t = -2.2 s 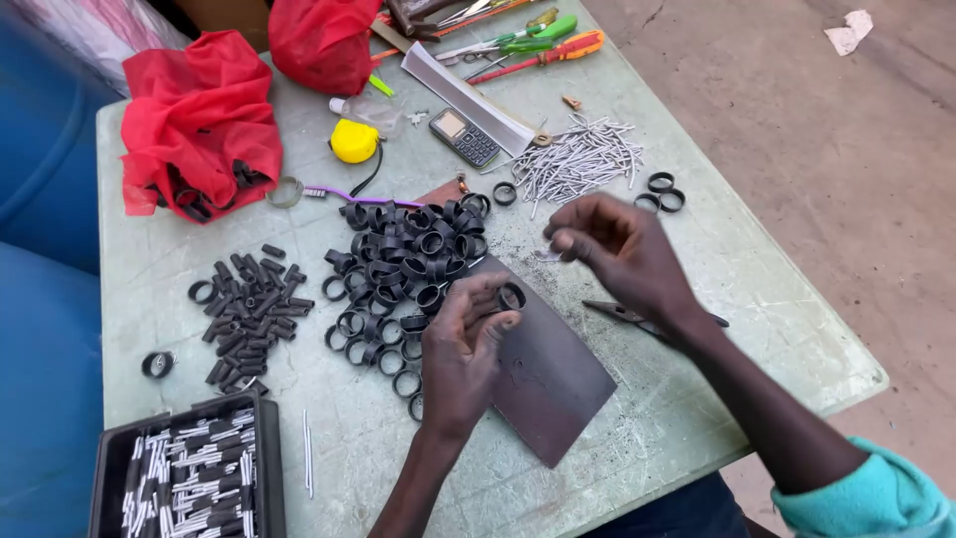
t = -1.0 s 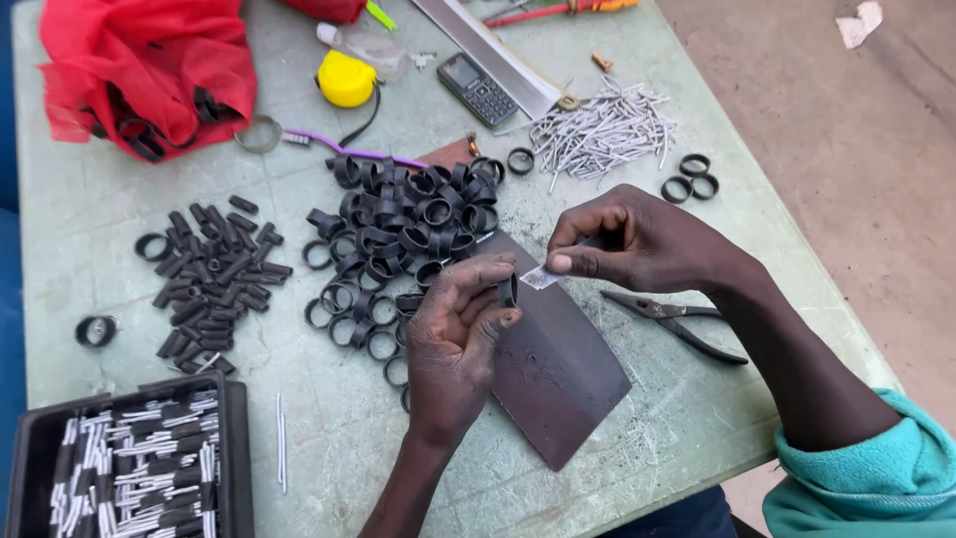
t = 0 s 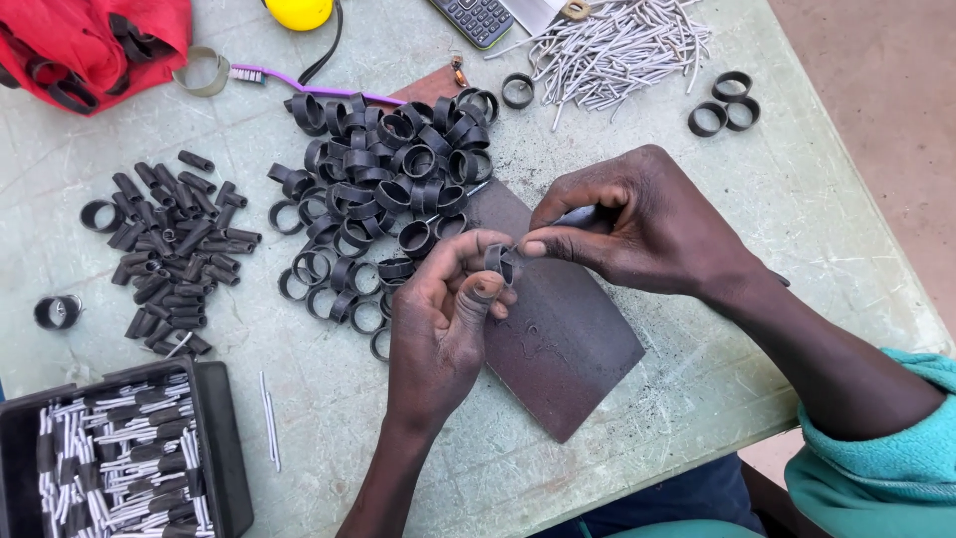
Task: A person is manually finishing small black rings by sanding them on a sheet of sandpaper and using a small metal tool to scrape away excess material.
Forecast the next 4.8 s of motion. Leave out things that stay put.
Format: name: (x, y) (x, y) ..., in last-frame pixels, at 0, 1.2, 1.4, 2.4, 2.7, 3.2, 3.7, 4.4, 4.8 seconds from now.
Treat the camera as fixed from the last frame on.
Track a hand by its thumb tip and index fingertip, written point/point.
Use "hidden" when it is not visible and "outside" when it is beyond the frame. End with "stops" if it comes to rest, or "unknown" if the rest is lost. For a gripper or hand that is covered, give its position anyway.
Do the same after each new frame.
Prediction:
small black ring: (500, 265) (498, 266) (501, 263) (499, 263) (499, 257) (495, 255) (491, 273) (493, 273) (483, 255)
thin metal scraping blade: (547, 232) (550, 234) (554, 235) (553, 242) (554, 241) (554, 244) (546, 242) (571, 186) (566, 207)
left hand: (496, 268)/(511, 241) (489, 267)/(512, 246) (494, 265)/(510, 239) (518, 283)/(497, 226) (505, 272)/(500, 235) (498, 263)/(500, 231) (471, 255)/(500, 253) (462, 254)/(500, 245) (480, 274)/(477, 221)
right hand: (520, 255)/(524, 254) (514, 245)/(525, 246) (523, 253)/(526, 250) (520, 252)/(520, 251) (518, 250)/(525, 252) (521, 251)/(526, 259) (507, 247)/(521, 255) (541, 188)/(548, 199) (533, 212)/(544, 226)

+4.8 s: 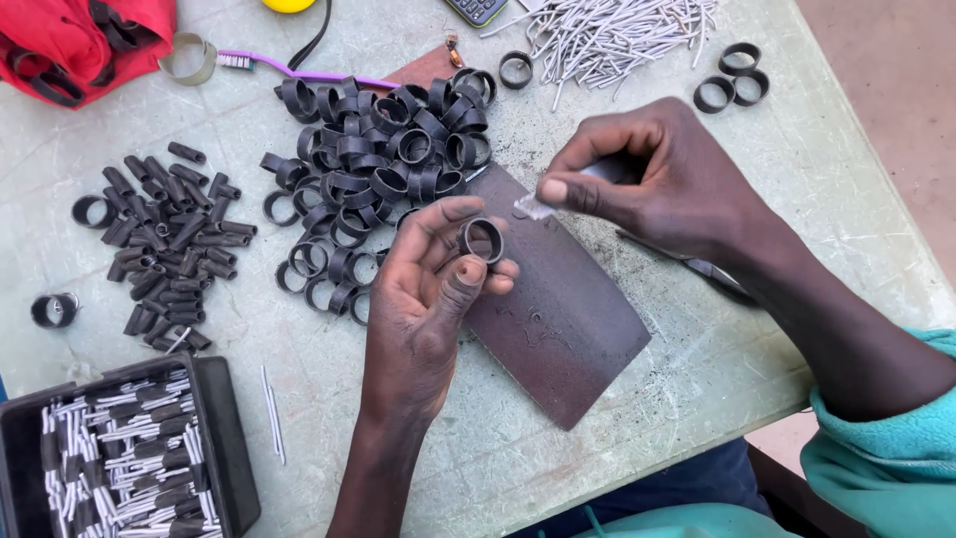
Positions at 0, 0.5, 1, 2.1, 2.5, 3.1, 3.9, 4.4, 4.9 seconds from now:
small black ring: (482, 239) (502, 258) (497, 259) (475, 246) (492, 261) (495, 258) (497, 251) (500, 273) (482, 248)
thin metal scraping blade: (568, 187) (550, 216) (552, 212) (549, 225) (553, 239) (556, 229) (558, 235) (554, 236) (568, 198)
left hand: (479, 259)/(476, 204) (482, 249)/(514, 235) (467, 242)/(514, 233) (500, 258)/(482, 212) (519, 266)/(498, 229) (523, 275)/(500, 230) (510, 265)/(498, 229) (490, 251)/(503, 258) (472, 246)/(481, 222)
right hand: (533, 193)/(545, 208) (513, 230)/(519, 232) (513, 230)/(521, 223) (514, 234)/(520, 240) (521, 248)/(516, 260) (512, 237)/(522, 241) (518, 243)/(527, 248) (513, 248)/(525, 243) (533, 206)/(537, 209)

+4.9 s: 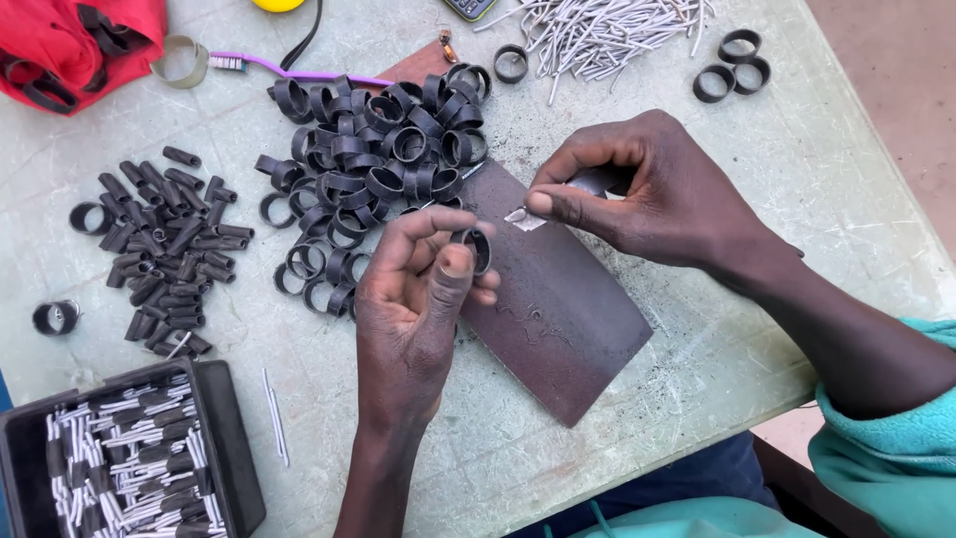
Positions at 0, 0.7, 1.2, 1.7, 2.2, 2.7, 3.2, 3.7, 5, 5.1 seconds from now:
small black ring: (472, 250) (500, 258) (500, 257) (482, 256) (499, 250) (496, 263) (500, 272) (493, 253) (498, 267) (496, 266)
thin metal scraping blade: (560, 196) (554, 220) (557, 221) (560, 206) (557, 223) (553, 222) (552, 224) (550, 228) (548, 222) (550, 203)
left hand: (460, 248)/(471, 223) (487, 257)/(509, 240) (482, 251)/(497, 231) (454, 246)/(476, 220) (496, 260)/(494, 221) (482, 257)/(504, 245) (479, 256)/(511, 256) (509, 275)/(501, 225) (468, 250)/(518, 258) (467, 253)/(520, 254)
right hand: (524, 206)/(529, 207) (512, 237)/(524, 235) (517, 238)/(525, 239) (523, 210)/(533, 218) (516, 236)/(524, 237) (513, 239)/(525, 237) (513, 244)/(524, 240) (508, 237)/(516, 246) (510, 234)/(517, 238) (525, 198)/(527, 198)

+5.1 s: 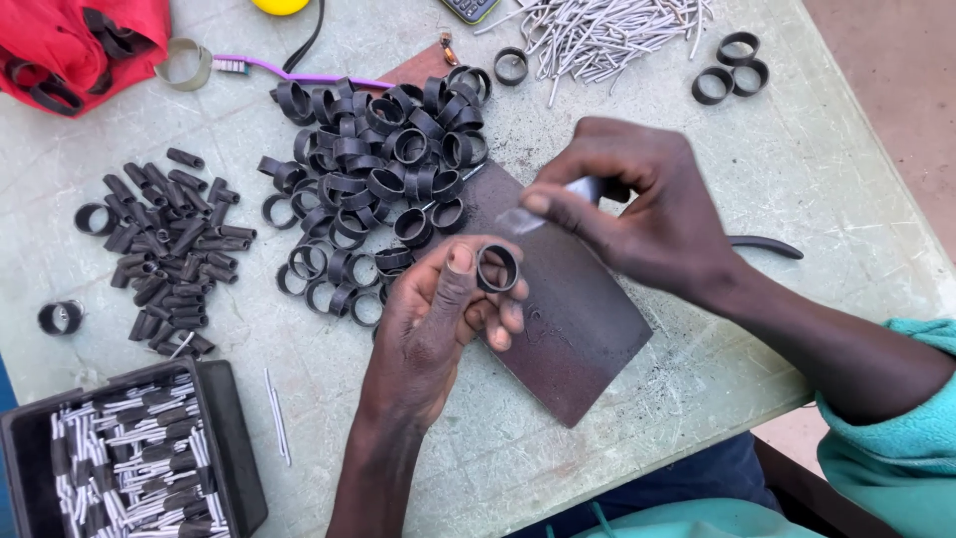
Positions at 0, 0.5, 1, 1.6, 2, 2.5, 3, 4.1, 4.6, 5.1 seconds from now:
small black ring: (496, 267) (490, 252) (493, 256) (485, 256) (501, 260) (495, 251) (491, 264) (488, 248) (490, 255) (480, 246)
thin metal scraping blade: (550, 205) (551, 233) (556, 213) (549, 236) (556, 230) (552, 236) (556, 218) (552, 234) (554, 215) (575, 188)
left hand: (467, 254)/(519, 256) (499, 274)/(492, 218) (503, 276)/(499, 218) (509, 282)/(479, 223) (521, 282)/(499, 231) (504, 269)/(491, 218) (463, 254)/(512, 252) (499, 270)/(485, 221) (497, 274)/(495, 219) (483, 266)/(481, 216)
right hand: (525, 200)/(526, 200) (513, 239)/(519, 237) (514, 206)/(529, 212) (509, 243)/(516, 248) (512, 230)/(525, 231) (518, 238)/(523, 246) (537, 214)/(530, 216) (516, 249)/(520, 238) (524, 212)/(530, 211) (537, 184)/(538, 194)

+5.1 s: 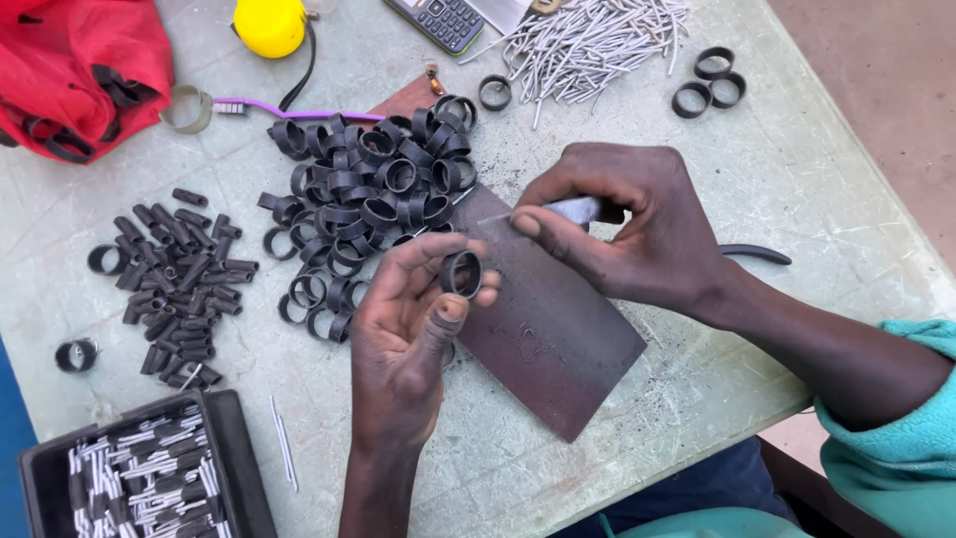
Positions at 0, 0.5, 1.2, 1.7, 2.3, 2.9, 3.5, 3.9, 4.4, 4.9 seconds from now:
small black ring: (460, 273) (451, 272) (458, 273) (456, 272) (458, 272) (471, 287) (466, 286) (474, 279) (461, 263) (544, 292)
thin metal scraping blade: (547, 214) (531, 253) (537, 253) (536, 258) (536, 240) (527, 254) (544, 262) (540, 246) (556, 201) (622, 303)
left hand: (462, 293)/(461, 244) (449, 301)/(440, 247) (448, 302)/(453, 248) (446, 300)/(448, 242) (439, 293)/(452, 241) (487, 320)/(448, 273) (478, 300)/(438, 249) (486, 301)/(458, 250) (472, 284)/(457, 256) (555, 337)/(552, 307)
right hand: (510, 212)/(512, 222) (500, 287)/(495, 273) (502, 276)/(507, 268) (500, 288)/(504, 276) (499, 250)/(509, 241) (494, 264)/(498, 264) (510, 274)/(509, 261) (511, 250)/(509, 246) (537, 219)/(529, 192) (566, 370)/(545, 313)

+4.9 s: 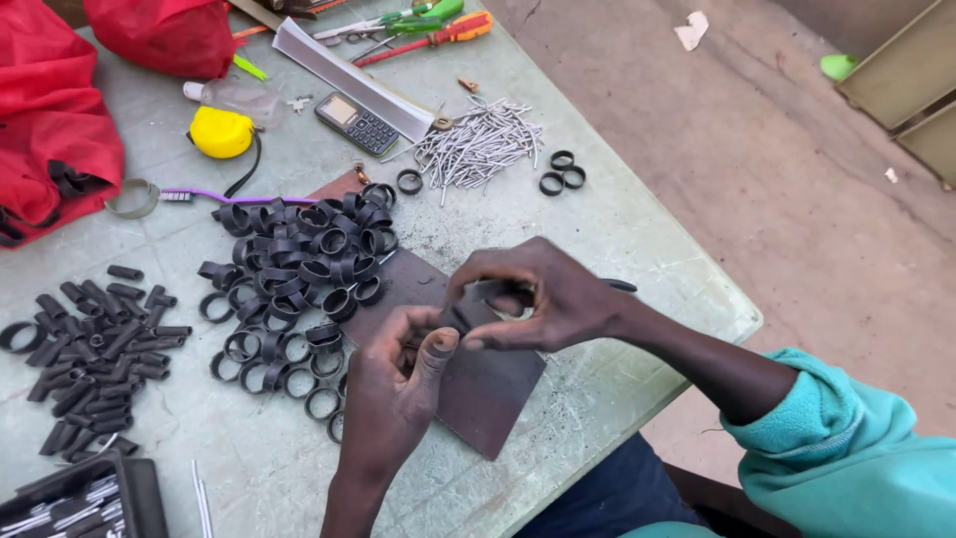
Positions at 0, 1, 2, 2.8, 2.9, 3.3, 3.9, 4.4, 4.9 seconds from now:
small black ring: (453, 320) (592, 160) stops
thin metal scraping blade: (496, 293) (534, 229) (536, 244) stops
small black ring: hidden hidden (490, 343) (428, 300) (437, 310) (418, 294) (498, 367) (493, 361) (453, 337)
left hand: (457, 334)/(457, 323) (480, 374)/(447, 328) (492, 383)/(426, 317) (493, 384)/(425, 327) (486, 381)/(420, 321) (487, 383)/(422, 327) stops
right hand: (464, 350)/(446, 311) (548, 242)/(521, 219) (496, 358)/(474, 333) (426, 303)/(412, 290) (440, 315)/(419, 298) (426, 295)/(398, 284) (522, 378)/(475, 364) (519, 370)/(474, 352) (494, 353)/(433, 329)

